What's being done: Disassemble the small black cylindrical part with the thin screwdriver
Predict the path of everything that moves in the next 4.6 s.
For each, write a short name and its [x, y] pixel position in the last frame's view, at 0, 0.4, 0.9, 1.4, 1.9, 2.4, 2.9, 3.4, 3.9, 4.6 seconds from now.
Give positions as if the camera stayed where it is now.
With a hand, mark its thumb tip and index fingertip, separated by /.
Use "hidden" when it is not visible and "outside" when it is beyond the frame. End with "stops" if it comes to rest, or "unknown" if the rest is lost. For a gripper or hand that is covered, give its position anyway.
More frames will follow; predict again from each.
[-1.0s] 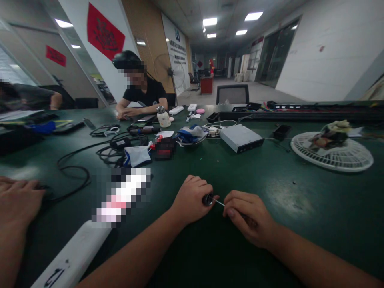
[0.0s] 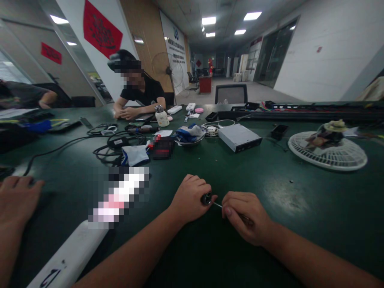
small black cylindrical part: [206, 199] [205, 198] [206, 199] [206, 199] [206, 199] [206, 197] [204, 187] [205, 187] [208, 191] [210, 194]
thin screwdriver: [230, 211] [232, 208] [231, 212] [230, 213] [230, 210] [231, 205] [234, 185] [227, 195] [227, 191] [234, 186]
small round black end cap: hidden hidden hidden hidden hidden hidden [228, 215] [225, 205] [223, 197] [219, 192]
left hand: [215, 197]/[207, 198] [215, 197]/[207, 199] [215, 197]/[207, 199] [215, 197]/[207, 199] [215, 197]/[207, 199] [212, 192]/[207, 195] [202, 192]/[205, 184] [205, 191]/[207, 183] [209, 196]/[213, 186] [214, 199]/[214, 189]
right hand: [225, 210]/[225, 220] [225, 210]/[225, 219] [224, 211]/[224, 221] [224, 213]/[224, 222] [225, 210]/[224, 219] [226, 204]/[223, 213] [229, 189]/[226, 190] [219, 201]/[219, 201] [221, 203]/[220, 199] [227, 196]/[228, 195]

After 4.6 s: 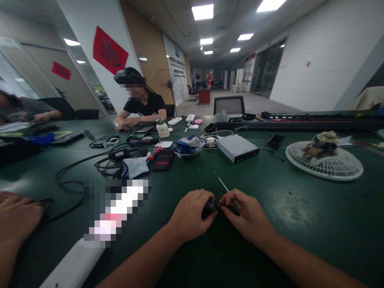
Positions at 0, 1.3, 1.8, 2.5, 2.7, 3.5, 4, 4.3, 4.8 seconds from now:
thin screwdriver: [233, 198] [232, 200] [230, 202] [230, 215] [231, 216] [232, 216] [232, 217] stops
left hand: [213, 212]/[214, 202] [218, 218]/[217, 209] [218, 217]/[217, 207] [209, 205]/[207, 198] stops
right hand: [226, 209]/[227, 208] [224, 210]/[229, 209] [221, 209]/[222, 207] [223, 214]/[214, 216] [225, 215]/[218, 222] [225, 212]/[219, 220] [225, 213]/[220, 222] stops

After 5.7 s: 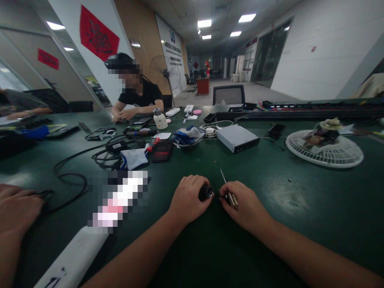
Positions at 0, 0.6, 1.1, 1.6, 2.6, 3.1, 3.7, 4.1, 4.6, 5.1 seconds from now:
thin screwdriver: [229, 191] [229, 190] [229, 193] [230, 188] [232, 191] [230, 204] [231, 204] [232, 205] [231, 208] [233, 207]
right hand: [226, 200]/[222, 198] [227, 200]/[225, 200] [227, 200]/[224, 200] [226, 199]/[226, 198] [225, 193]/[217, 189] [221, 203]/[212, 206] [223, 202]/[218, 210] [223, 203]/[219, 210] [223, 206]/[218, 213] [226, 201]/[223, 212]

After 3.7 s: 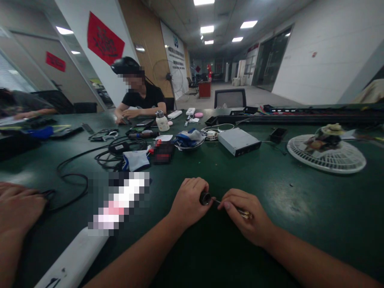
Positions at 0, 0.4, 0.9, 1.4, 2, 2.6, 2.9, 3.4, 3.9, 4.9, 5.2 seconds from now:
thin screwdriver: [232, 208] [233, 209] [233, 212] [235, 212] [234, 206] [233, 212] [240, 202] [231, 193] [229, 192] [232, 197] [230, 195]
left hand: [212, 198]/[207, 194] [213, 199]/[207, 195] [213, 199]/[208, 194] [213, 201]/[214, 194] [213, 201]/[214, 194] [213, 203]/[211, 197] [213, 201]/[210, 197] [213, 202]/[212, 195] [214, 202]/[214, 195] stops
right hand: [224, 206]/[219, 214] [225, 206]/[220, 214] [225, 210]/[220, 217] [227, 205]/[224, 216] [228, 203]/[224, 212] [225, 210]/[221, 218] [233, 199]/[229, 204] [227, 200]/[222, 200] [229, 198]/[223, 197] [230, 205]/[227, 203] [226, 204]/[226, 202]

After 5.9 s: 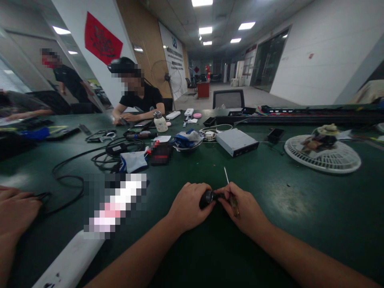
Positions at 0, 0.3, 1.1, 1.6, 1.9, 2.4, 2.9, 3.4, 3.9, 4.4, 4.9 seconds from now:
small black cylindrical part: [207, 198] [208, 200] [209, 208] [207, 204] [202, 197] [203, 200] stops
thin screwdriver: [232, 194] [234, 195] [236, 194] [232, 194] [233, 208] [232, 212] [230, 211] [232, 213] [230, 213] [229, 219] [232, 215]
small round black end cap: [217, 197] [214, 198] [216, 207] [214, 200] hidden hidden hidden hidden hidden hidden hidden
left hand: [213, 203]/[212, 195] [215, 205]/[213, 198] [220, 216]/[218, 206] [215, 208]/[214, 201] [209, 198]/[204, 193] [210, 200]/[205, 196] stops
right hand: [222, 200]/[227, 201] [220, 201]/[231, 201] [221, 204]/[232, 201] [220, 201]/[224, 198] [230, 205]/[220, 210] [224, 208]/[221, 217] [224, 209]/[221, 218] [224, 210]/[222, 220] [223, 210]/[221, 220] [222, 216]/[220, 225] [224, 213]/[222, 223]

